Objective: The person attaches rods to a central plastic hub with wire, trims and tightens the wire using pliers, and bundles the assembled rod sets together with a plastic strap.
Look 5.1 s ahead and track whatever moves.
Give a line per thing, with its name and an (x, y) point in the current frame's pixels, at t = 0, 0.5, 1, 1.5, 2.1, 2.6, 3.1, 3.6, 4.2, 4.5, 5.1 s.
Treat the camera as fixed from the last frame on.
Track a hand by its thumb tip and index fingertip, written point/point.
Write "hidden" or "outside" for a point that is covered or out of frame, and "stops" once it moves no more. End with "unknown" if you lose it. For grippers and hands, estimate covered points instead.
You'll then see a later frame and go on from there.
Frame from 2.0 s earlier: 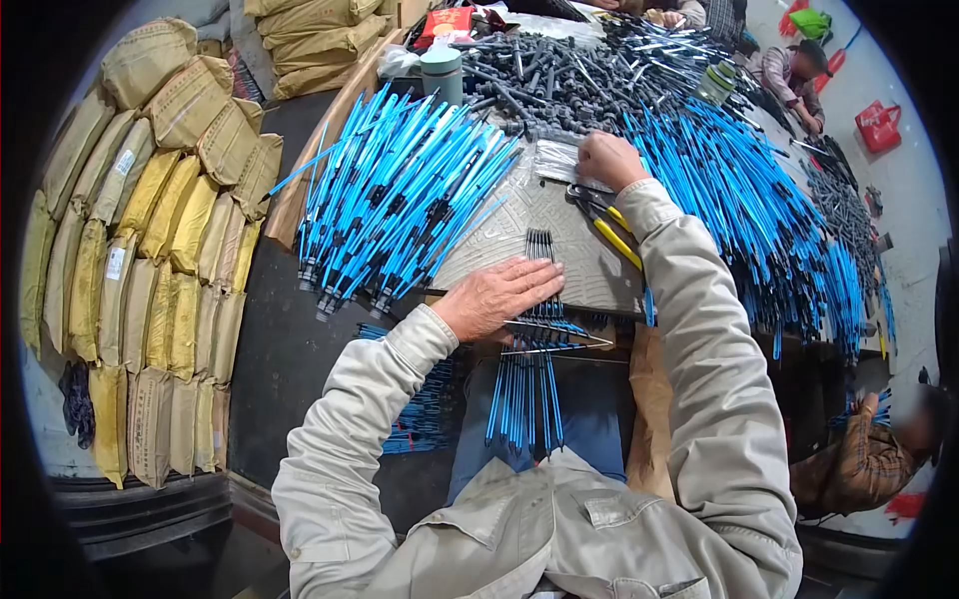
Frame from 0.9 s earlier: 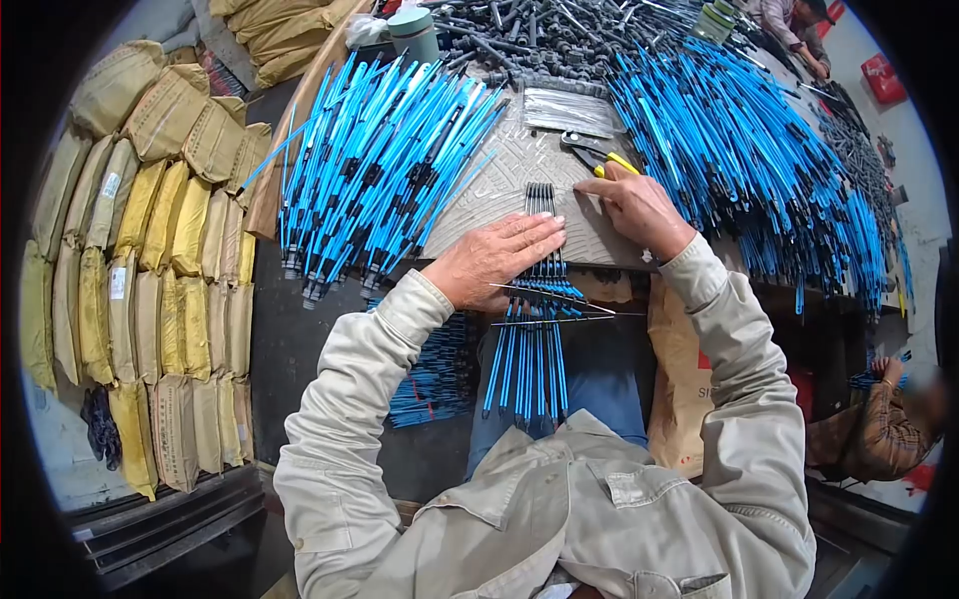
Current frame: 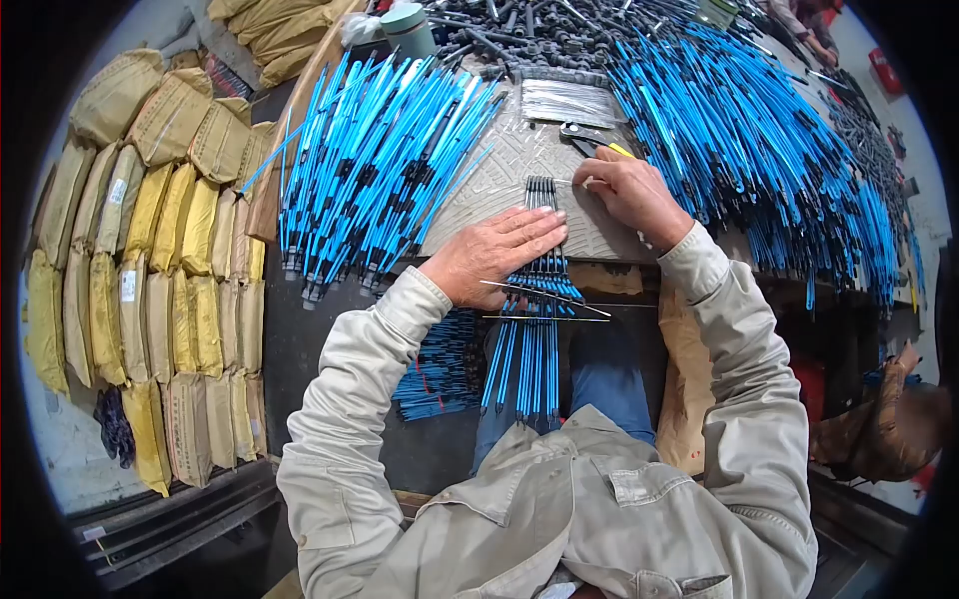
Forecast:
bundle of blue rods with black tips, strung on wires: (535, 301) (532, 303) (528, 308) hidden hidden (516, 322) (528, 324) (534, 316) (534, 305) (647, 436) (643, 405)
yellow-handled pliers: (595, 144) (595, 144) (595, 144) (599, 153) (568, 183) (607, 169) stops
left hand: (504, 288)/(562, 230) (512, 292)/(561, 231) (543, 321)/(566, 232) unknown
right hand: (596, 185)/(585, 180) (586, 181)/(578, 170) (592, 139)/(590, 126) (619, 178)/(626, 151) (594, 207)/(594, 169) (546, 356)/(543, 330) (528, 338)/(541, 316) (562, 338)/(598, 289) (526, 266)/(519, 235) (681, 426)/(661, 378) (632, 383)/(615, 376)

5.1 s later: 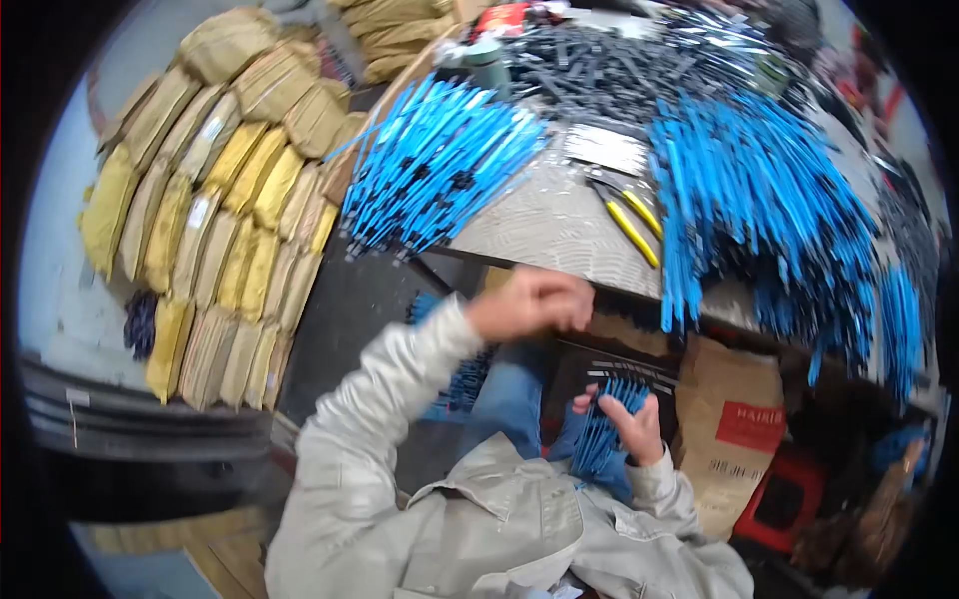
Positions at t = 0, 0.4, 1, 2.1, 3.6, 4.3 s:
bundle of blue rods with black tips, strung on wires: (607, 427) (619, 391) (628, 430) (610, 471) (620, 437) (618, 437)
gray slotted plastic hub: hidden hidden (627, 90) (592, 385) (610, 371) (610, 371)
left hand: (582, 309)/(593, 307) (547, 104)/(553, 99) (624, 101)/(645, 90) (574, 384)/(598, 366) (599, 359)/(610, 350) (593, 359)/(608, 352)
right hand: (600, 401)/(588, 393) (607, 377)/(598, 367) (614, 408)/(607, 398) (607, 452)/(597, 440) (615, 416)/(609, 395) (614, 416)/(604, 399)

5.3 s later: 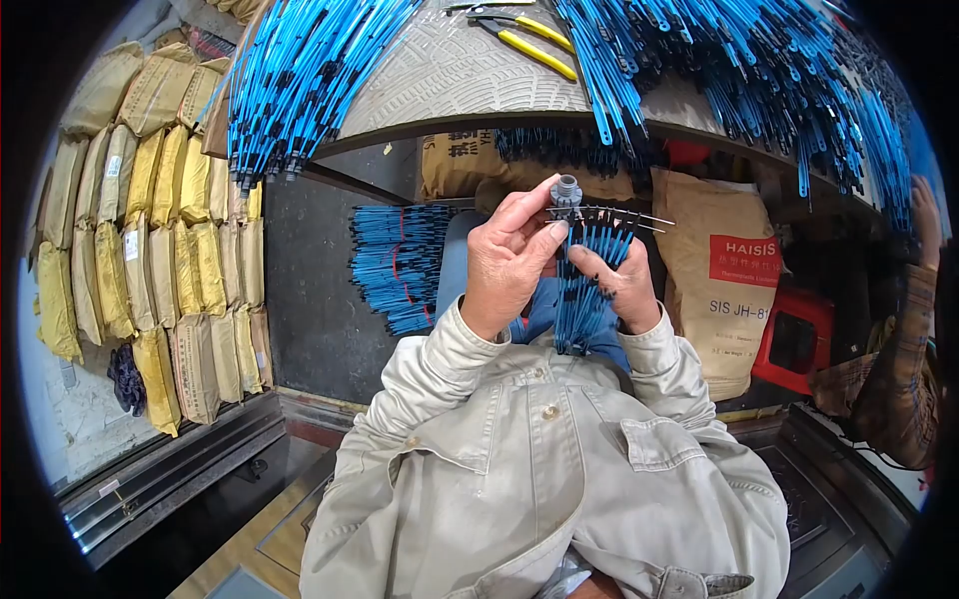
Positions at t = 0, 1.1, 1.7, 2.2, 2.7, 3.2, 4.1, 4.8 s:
bundle of blue rods with black tips, strung on wires: (589, 279) (585, 289) (576, 301) (575, 302) (568, 304) (566, 300) (549, 310) (549, 308)
gray slotted plastic hub: (565, 198) (560, 217) (553, 222) (550, 229) (545, 224) (538, 223) (527, 250) (523, 254)
left hand: (564, 233)/(558, 183) (575, 251)/(558, 199) (551, 241)/(550, 202) (550, 251)/(550, 212) (542, 245)/(537, 209) (538, 244)/(533, 207) (505, 265)/(538, 234) (508, 271)/(528, 240)
right hand: (574, 252)/(570, 237) (567, 270)/(565, 245) (561, 279)/(564, 258) (623, 267)/(608, 224) (597, 258)/(595, 223) (553, 272)/(565, 237) (547, 284)/(559, 254) (550, 281)/(552, 265)

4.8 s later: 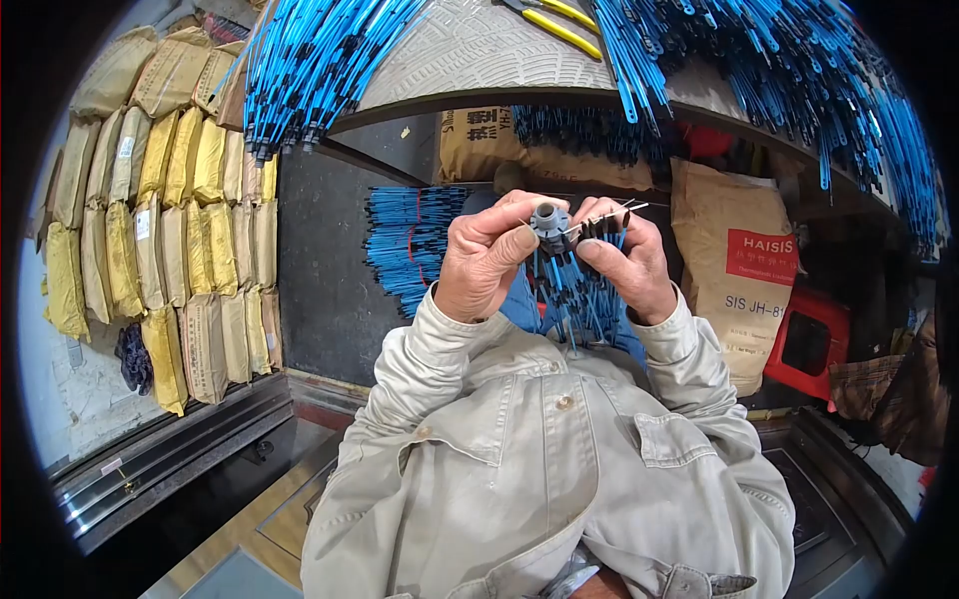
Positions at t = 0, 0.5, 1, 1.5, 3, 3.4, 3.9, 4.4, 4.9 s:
bundle of blue rods with black tips, strung on wires: (574, 280) (570, 286) (571, 294) (575, 299) (615, 335) (649, 293) (617, 268) (616, 277) (596, 254)
gray slotted plastic hub: (548, 222) (549, 231) (554, 247) (554, 259) (582, 298) (648, 194) (581, 135) (576, 154) (556, 150)
left hand: (533, 238)/(554, 208) (531, 244)/(559, 216) (534, 260)/(568, 231) (538, 269)/(565, 236) (588, 343)/(601, 282) (645, 225)/(642, 157) (587, 156)/(582, 130) (577, 173)/(579, 140) (571, 164)/(566, 143)
right hand: (575, 253)/(577, 237) (576, 259)/(580, 254) (575, 257)/(568, 222) (574, 277)/(575, 221) (596, 317)/(602, 300) (637, 229)/(658, 232) (599, 176)/(607, 174) (598, 197)/(603, 204) (596, 209)/(619, 181)

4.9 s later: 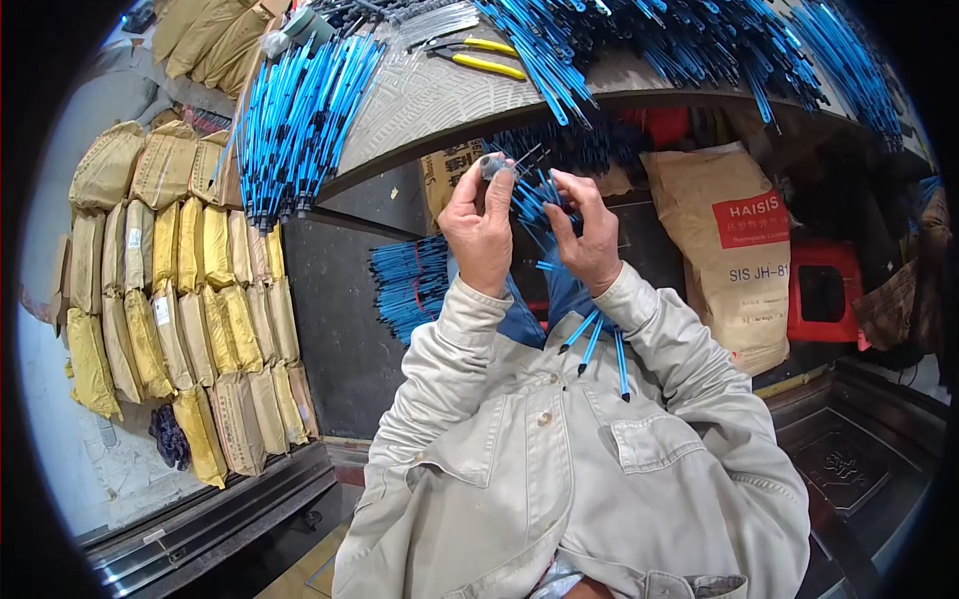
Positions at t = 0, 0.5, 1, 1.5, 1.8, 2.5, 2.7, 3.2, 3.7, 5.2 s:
bundle of blue rods with black tips, strung on wires: (554, 244) (565, 236) (546, 261) (541, 249) (547, 252) (552, 259) (546, 258) (542, 272) (544, 258) (552, 259)
gray slotted plastic hub: (494, 165) (503, 153) (473, 174) (469, 174) (472, 179) (485, 190) (485, 196) (486, 217) (493, 215) (502, 218)
left hand: (508, 172)/(502, 157) (514, 159)/(509, 148) (483, 180)/(482, 165) (482, 183)/(478, 168) (482, 188)/(477, 169) (493, 197)/(494, 173) (496, 205)/(497, 182) (504, 224)/(499, 195) (517, 219)/(506, 197) (521, 217)/(511, 197)
right hand: (546, 207)/(557, 175) (572, 301)/(550, 296) (551, 220)/(547, 193) (536, 209)/(525, 186) (535, 205)/(520, 183) (542, 209)/(517, 185) (541, 214)/(513, 192) (538, 236)/(507, 214) (542, 227)/(534, 205) (549, 218)/(547, 204)

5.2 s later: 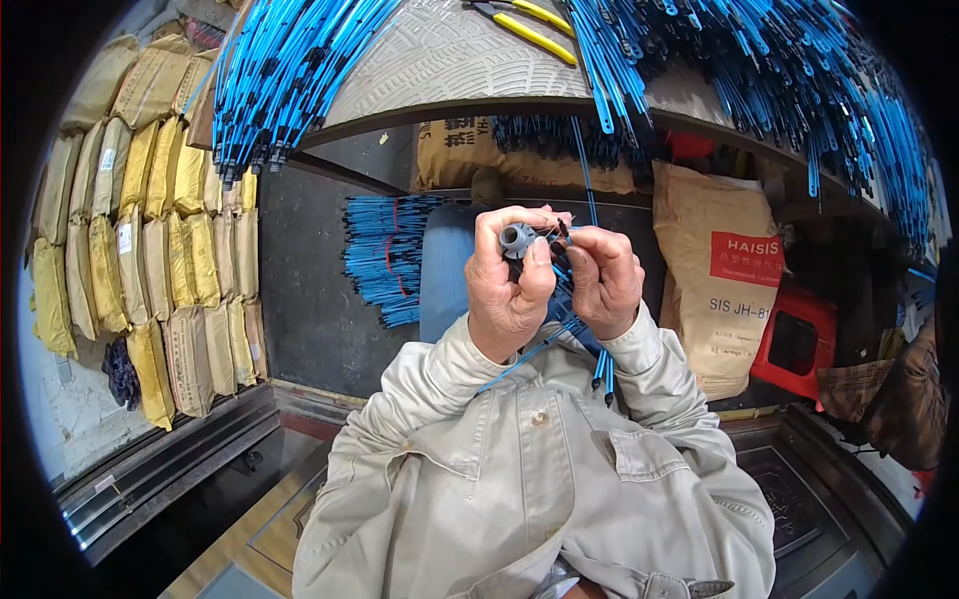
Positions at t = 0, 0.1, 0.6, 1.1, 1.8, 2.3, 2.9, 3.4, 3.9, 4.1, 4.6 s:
bundle of blue rods with black tips, strung on wires: (563, 299) (562, 300) (563, 297) (572, 304) (574, 314) (388, 335) (390, 359) (448, 326) (419, 304) (393, 321) (401, 346)
yellow-handled pliers: (526, 27) (526, 27) (526, 27) (526, 27) (526, 27) (526, 27) (526, 27) (510, 13) (480, 13) (475, 236) (489, 284)
gray slotted plastic hub: (517, 240) (513, 239) (505, 237) (516, 249) (515, 267) (317, 295) (338, 339) (430, 292) (378, 264) (363, 288) (378, 320)
left hand: (541, 244)/(534, 216) (538, 242)/(531, 215) (527, 254)/(527, 215) (540, 263)/(533, 228) (562, 262)/(537, 242) (353, 287)/(327, 273) (382, 342)/(359, 331) (458, 293)/(439, 284) (412, 264)/(392, 260) (388, 278)/(362, 272) (405, 317)/(367, 303)
right hand: (569, 246)/(573, 232) (566, 250)/(570, 237) (567, 258)/(548, 234) (565, 265)/(549, 245) (575, 280)/(574, 279) (434, 197)/(430, 196) (407, 331)/(398, 314) (496, 46)/(508, 27) (470, 37)/(495, 41) (488, 271)/(458, 243) (500, 303)/(444, 262)

